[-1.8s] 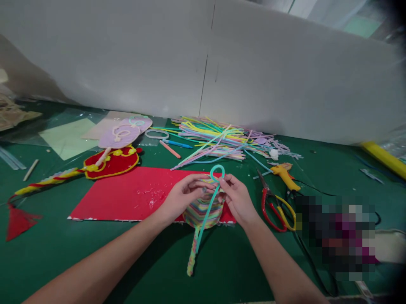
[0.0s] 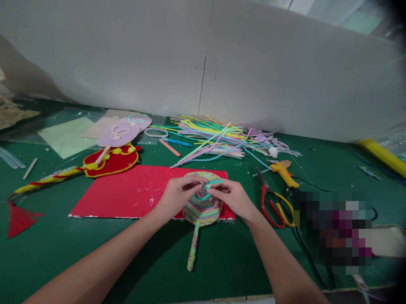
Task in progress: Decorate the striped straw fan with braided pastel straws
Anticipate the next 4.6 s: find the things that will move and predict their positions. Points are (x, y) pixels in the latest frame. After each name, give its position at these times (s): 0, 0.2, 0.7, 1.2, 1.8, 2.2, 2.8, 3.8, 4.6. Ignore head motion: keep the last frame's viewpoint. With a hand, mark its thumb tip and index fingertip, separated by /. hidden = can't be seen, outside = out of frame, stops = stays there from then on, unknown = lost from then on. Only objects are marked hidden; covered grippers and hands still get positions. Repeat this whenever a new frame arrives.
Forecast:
teal pipe cleaner: (210, 187) (208, 192) (207, 185) (203, 189) (201, 193) (196, 201) (205, 190) (201, 192) (194, 204)
left hand: (201, 187)/(206, 182) (202, 189)/(207, 188) (195, 182)/(201, 183) (199, 185)/(203, 176) (200, 183)/(200, 183) (195, 179)/(194, 178) (203, 187)/(207, 186) (200, 192)/(207, 188) (197, 180)/(196, 174)
right hand: (210, 191)/(209, 189) (213, 188)/(211, 188) (217, 181)/(216, 184) (210, 186)/(211, 188) (209, 189)/(210, 189) (205, 200)/(206, 201) (213, 188)/(213, 189) (210, 191)/(211, 191) (199, 205)/(201, 206)

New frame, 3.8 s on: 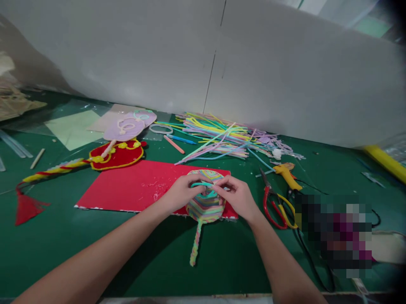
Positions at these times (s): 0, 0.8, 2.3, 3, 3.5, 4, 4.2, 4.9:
teal pipe cleaner: (206, 189) (199, 200) (208, 198) (210, 192) (208, 188) (210, 185) stops
left hand: (205, 189)/(212, 186) (203, 177)/(201, 172) (210, 197)/(208, 193) (205, 192)/(210, 188) (207, 180)/(208, 182) (208, 185)/(211, 177) (208, 187)/(211, 177) (203, 185)/(209, 181)
right hand: (215, 188)/(216, 189) (204, 202)/(205, 202) (212, 191)/(213, 192) (212, 186)/(214, 188) (214, 185)/(214, 186) (214, 184)/(215, 175) (214, 184)/(215, 181) (209, 188)/(212, 173)

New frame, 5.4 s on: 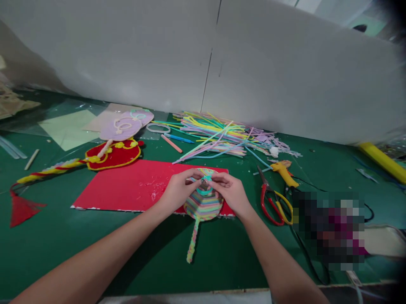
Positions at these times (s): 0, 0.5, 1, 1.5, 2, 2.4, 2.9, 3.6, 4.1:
teal pipe cleaner: (206, 183) (206, 183) (203, 188) (196, 180) (194, 178) (198, 175) (197, 176) stops
left hand: (202, 181)/(205, 178) (202, 184)/(207, 180) (203, 179)/(205, 179) (192, 171)/(192, 171) (196, 186)/(201, 167) (201, 182)/(200, 161) (178, 159)/(180, 160) (182, 166)/(186, 170) (192, 174)/(190, 174)
right hand: (210, 183)/(211, 179) (210, 184)/(210, 177) (209, 185)/(207, 180) (215, 178)/(213, 174) (222, 174)/(220, 172) (221, 175)/(217, 173) (237, 168)/(236, 167) (221, 175)/(221, 172) (221, 175)/(220, 175)

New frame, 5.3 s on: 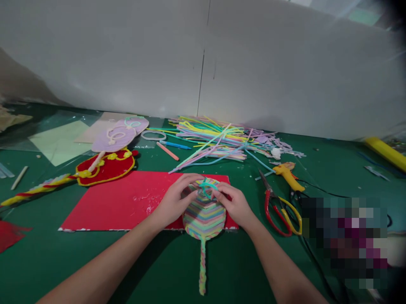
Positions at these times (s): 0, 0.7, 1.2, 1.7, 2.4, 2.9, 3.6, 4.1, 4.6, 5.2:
left hand: (198, 191)/(204, 179) (199, 193)/(199, 185) (202, 197)/(201, 198) (200, 196)/(198, 199) (191, 186)/(190, 190) (196, 187)/(197, 187) (198, 191)/(198, 196) (196, 188)/(195, 195) (198, 192)/(198, 195) (200, 190)/(202, 190)
right hand: (215, 192)/(212, 201) (216, 189)/(213, 194) (213, 194)/(212, 199) (216, 190)/(215, 198) (215, 188)/(213, 189) (214, 190)/(209, 190) (212, 190)/(212, 184) (205, 197)/(206, 195) (216, 195)/(209, 201) (211, 199)/(208, 195)

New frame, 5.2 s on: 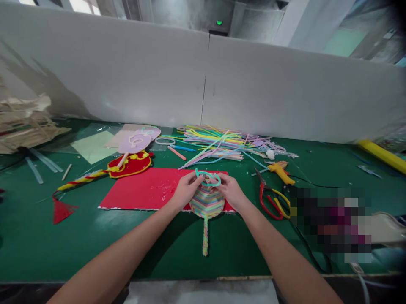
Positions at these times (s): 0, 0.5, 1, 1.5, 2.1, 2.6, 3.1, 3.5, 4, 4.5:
teal pipe cleaner: (209, 179) (212, 178) (210, 181) (214, 181) (216, 180) (214, 178) (211, 180) (207, 179) (217, 172) (219, 173)
left hand: (204, 176)/(206, 179) (202, 176)/(201, 171) (203, 178)/(203, 173) (205, 177)/(205, 178) (206, 178)/(212, 180) (202, 177)/(202, 171) (203, 179)/(207, 178) (195, 176)/(200, 175) (194, 173)/(197, 176) (202, 182)/(203, 188)
right hand: (212, 182)/(210, 181) (213, 181)/(211, 181) (212, 181)/(213, 185) (216, 179)/(216, 184) (219, 178)/(219, 181) (216, 181)/(218, 178) (212, 185)/(213, 183) (214, 186)/(215, 186) (235, 172)/(232, 166) (249, 164)/(248, 162)

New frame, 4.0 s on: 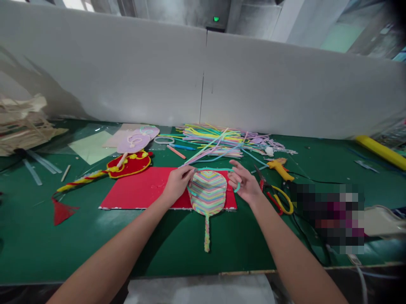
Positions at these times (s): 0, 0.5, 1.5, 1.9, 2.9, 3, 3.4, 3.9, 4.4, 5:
teal pipe cleaner: (217, 170) (218, 171) (229, 180) (230, 180) (239, 175) (239, 175) (233, 171) (233, 174) (237, 177) (247, 206)
left hand: (194, 171)/(197, 175) (202, 181)/(203, 186) (199, 187)/(198, 195) (203, 192)/(202, 199) (206, 189)/(207, 191) (206, 189)/(206, 190) (198, 181)/(200, 181) (196, 182)/(195, 188) (200, 189)/(196, 199) (206, 182)/(208, 188)
right hand: (234, 170)/(231, 164) (249, 161)/(247, 159) (266, 156)/(258, 165) (267, 157)/(260, 165) (226, 171)/(218, 167) (227, 170)/(221, 164) (247, 159)/(242, 158) (264, 155)/(249, 154) (273, 157)/(259, 154) (220, 178)/(216, 163)

